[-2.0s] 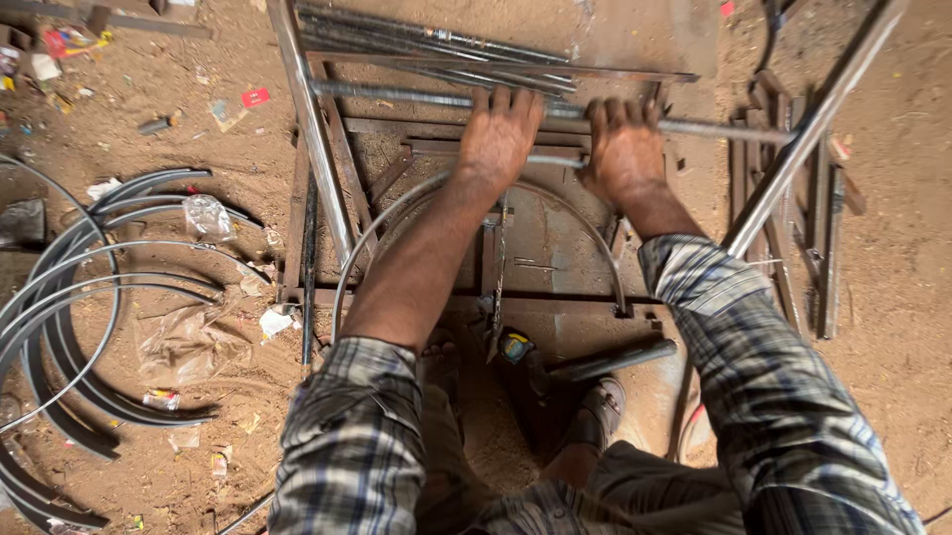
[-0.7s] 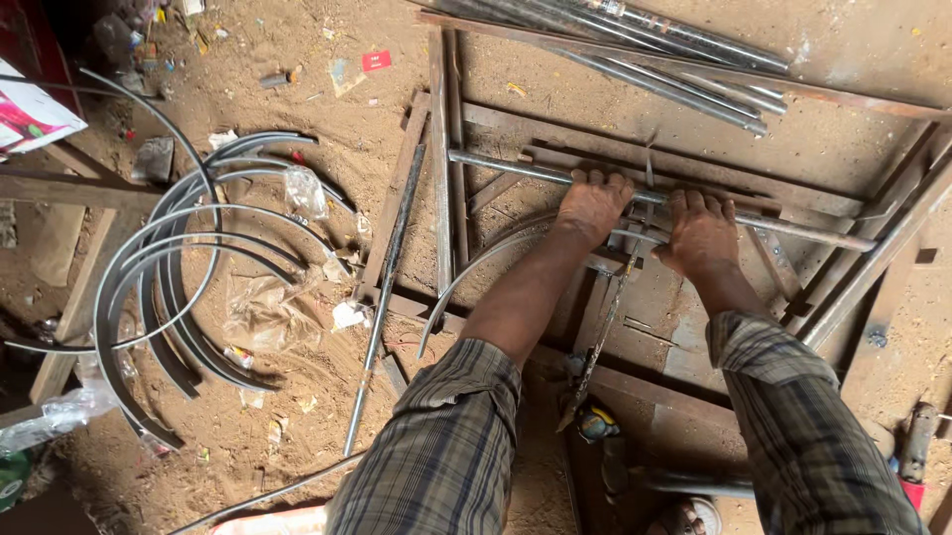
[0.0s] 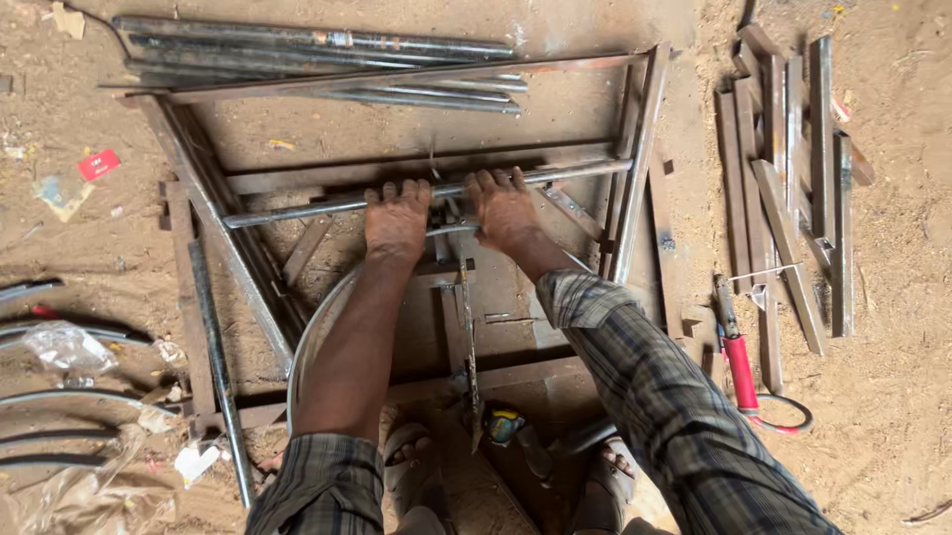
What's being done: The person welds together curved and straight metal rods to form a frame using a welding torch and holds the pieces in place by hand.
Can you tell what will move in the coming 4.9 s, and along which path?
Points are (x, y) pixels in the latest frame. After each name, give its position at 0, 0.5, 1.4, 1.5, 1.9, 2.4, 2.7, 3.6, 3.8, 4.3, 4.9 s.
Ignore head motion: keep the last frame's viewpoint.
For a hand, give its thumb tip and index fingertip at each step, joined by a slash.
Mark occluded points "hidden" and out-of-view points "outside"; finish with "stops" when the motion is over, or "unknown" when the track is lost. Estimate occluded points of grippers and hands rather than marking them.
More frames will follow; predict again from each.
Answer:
A-shaped steel pipe frame with crossbar: (434, 192) (436, 195) (445, 197) (445, 189) (448, 191) (481, 195) (471, 299) stops
red and blue welding electrode holder: (735, 345) (735, 345) (735, 345) (735, 345) (735, 345) (735, 345) (735, 345) (892, 313) (950, 319) outside (803, 422)
left hand: (409, 218)/(416, 181) (411, 214)/(416, 177) (411, 231)/(416, 185) (417, 223)/(414, 179) (428, 229)/(415, 179) (429, 261)/(414, 195) (446, 384)/(434, 359) outside/(605, 523) outside outside/(584, 496) outside
right hand: (471, 243)/(463, 177) (473, 239)/(467, 174) (479, 229)/(474, 181) (492, 228)/(478, 186) (511, 423)/(508, 378) (779, 370)/(790, 350) (736, 354)/(752, 336) (822, 345)/(840, 336) (874, 345)/(893, 333) (849, 361)/(888, 309) (770, 443)/(770, 438)

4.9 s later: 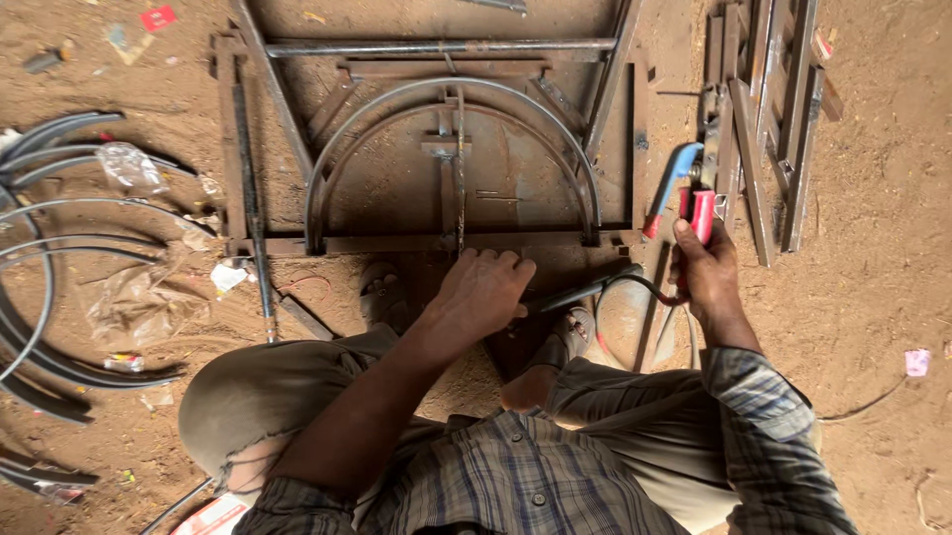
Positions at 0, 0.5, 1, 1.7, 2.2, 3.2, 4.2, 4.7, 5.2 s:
red and blue welding electrode holder: (704, 193) (672, 206) (636, 214) (626, 201) (620, 200) (615, 207) stops
left hand: (522, 320)/(520, 274) (548, 342)/(552, 294) (555, 311)/(562, 297) (611, 209)/(596, 206) (603, 195)/(607, 206) (603, 203)/(604, 211) (597, 197)/(598, 212) stops
right hand: (680, 227)/(684, 231) (657, 240)/(657, 240) (621, 237)/(623, 249) (609, 222)/(605, 232) (607, 223)/(605, 231) (603, 230)/(599, 242) stops

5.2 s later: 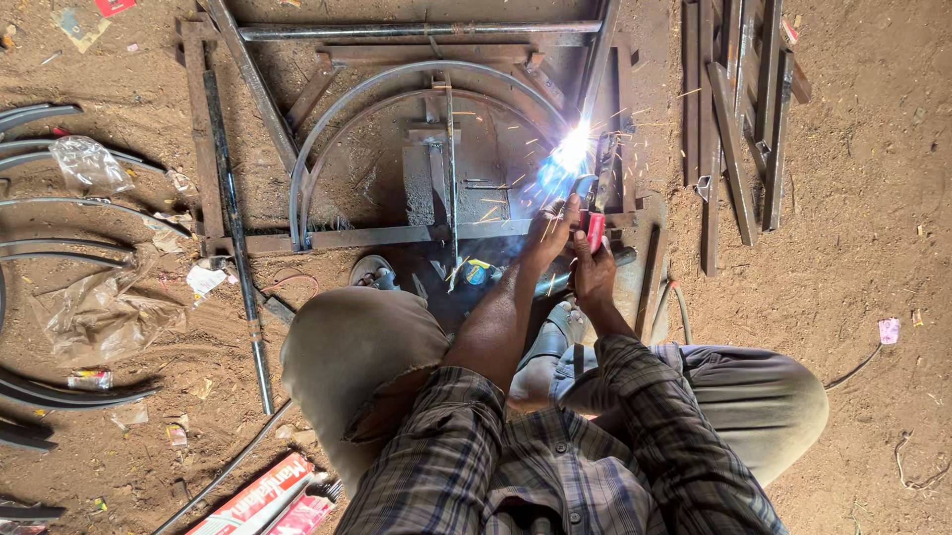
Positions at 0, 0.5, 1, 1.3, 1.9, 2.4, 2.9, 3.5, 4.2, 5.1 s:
right hand: (582, 233)/(576, 243) (580, 234)/(589, 224) (579, 235)/(582, 231) (582, 234)/(582, 233) (581, 235)/(596, 226) (582, 235)/(578, 245) (585, 237)/(592, 227) (581, 237)/(581, 242) (581, 236)/(584, 229) (577, 235)/(574, 239)

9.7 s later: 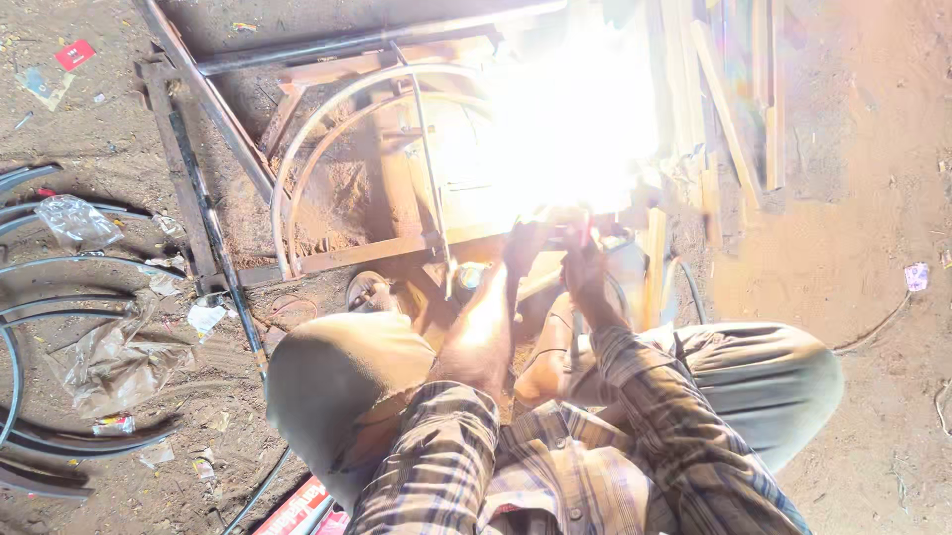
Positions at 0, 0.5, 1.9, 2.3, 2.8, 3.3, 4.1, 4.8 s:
right hand: (568, 230)/(574, 221) (570, 227)/(568, 226) (570, 230)/(569, 230) (567, 229)/(563, 242) (577, 229)/(572, 235) (568, 224)/(564, 225) (567, 232)/(569, 226) (564, 228)/(559, 237)

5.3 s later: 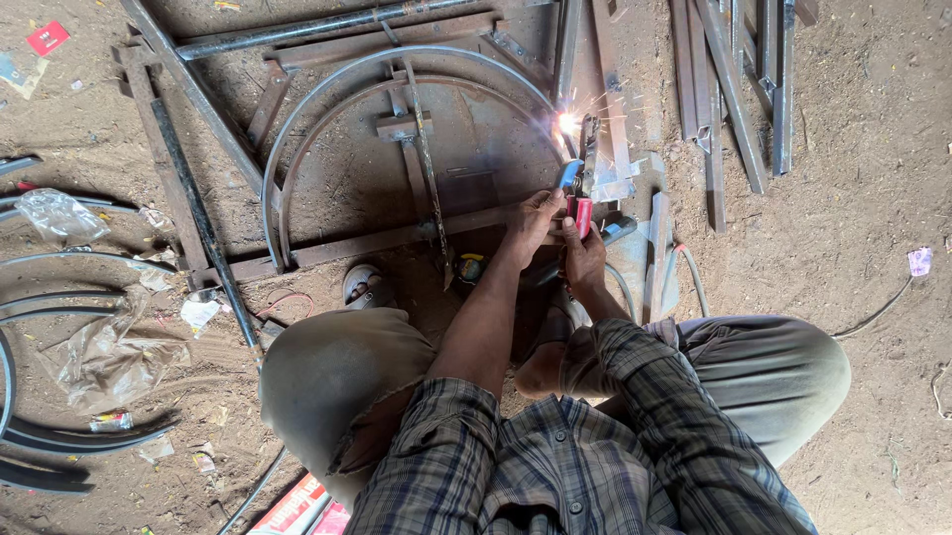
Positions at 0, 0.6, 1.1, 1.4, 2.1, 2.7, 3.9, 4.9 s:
red and blue welding electrode holder: (585, 198) (577, 192) (573, 191) (575, 194) (504, 210) (445, 221) (347, 247) (345, 246)
left hand: (557, 190)/(565, 197) (550, 187)/(559, 196) (545, 185)/(554, 191) (543, 185)/(551, 192) (491, 222)/(495, 224) (436, 238)/(447, 231) (359, 250)/(357, 236) (356, 256)/(350, 249)
right hand: (569, 220)/(564, 230) (563, 213)/(562, 217) (559, 214)/(558, 225) (556, 214)/(556, 210) (485, 255)/(506, 226) (442, 275)/(461, 226) (339, 274)/(344, 229) (357, 298)/(359, 245)

